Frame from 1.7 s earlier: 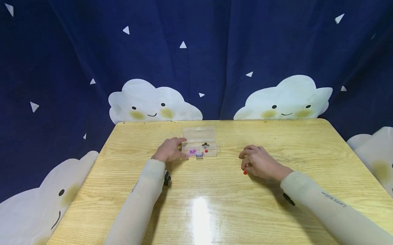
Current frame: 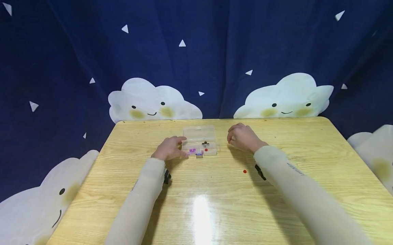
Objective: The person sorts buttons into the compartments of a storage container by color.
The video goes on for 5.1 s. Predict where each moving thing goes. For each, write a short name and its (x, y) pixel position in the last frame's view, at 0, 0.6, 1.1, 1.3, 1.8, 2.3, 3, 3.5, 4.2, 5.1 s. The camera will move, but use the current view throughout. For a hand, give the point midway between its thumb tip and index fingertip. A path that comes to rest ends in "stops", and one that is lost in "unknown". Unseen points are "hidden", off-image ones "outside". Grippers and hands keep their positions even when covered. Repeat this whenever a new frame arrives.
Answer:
right hand: (230, 142) (211, 142) (205, 145) (205, 145) (204, 146) (204, 146) (213, 145) (227, 149) (246, 168) (246, 172)

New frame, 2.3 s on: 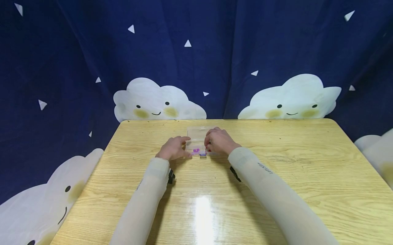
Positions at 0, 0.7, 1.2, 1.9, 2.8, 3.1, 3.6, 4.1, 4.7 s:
small red button: (249, 173) (249, 173) (249, 173) (249, 173) (248, 173) (248, 172) (247, 166) (238, 153) (227, 142)
right hand: (208, 146) (217, 146) (231, 150) (250, 169) (250, 173) (251, 173) (250, 167) (239, 152) (230, 143)

